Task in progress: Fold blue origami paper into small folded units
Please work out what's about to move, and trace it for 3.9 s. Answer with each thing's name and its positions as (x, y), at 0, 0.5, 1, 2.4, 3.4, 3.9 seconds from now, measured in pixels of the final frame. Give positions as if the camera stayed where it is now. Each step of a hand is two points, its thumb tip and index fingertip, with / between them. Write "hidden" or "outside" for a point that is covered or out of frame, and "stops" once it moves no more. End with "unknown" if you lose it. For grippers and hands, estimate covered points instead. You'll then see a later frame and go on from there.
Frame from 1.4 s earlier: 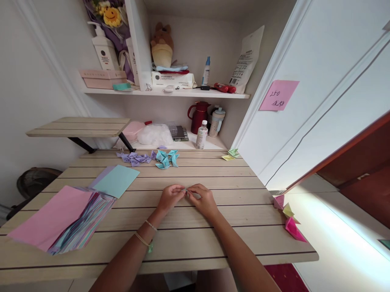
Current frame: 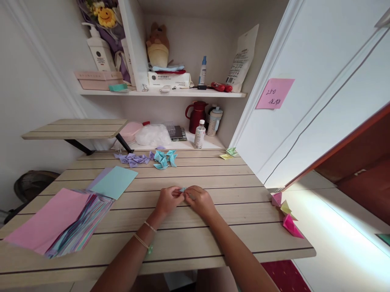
right hand: (187, 195)/(184, 195) (189, 193)/(186, 195) (188, 194)/(186, 195) (187, 194)/(186, 195) (191, 189)/(190, 190) (187, 192)/(185, 192)

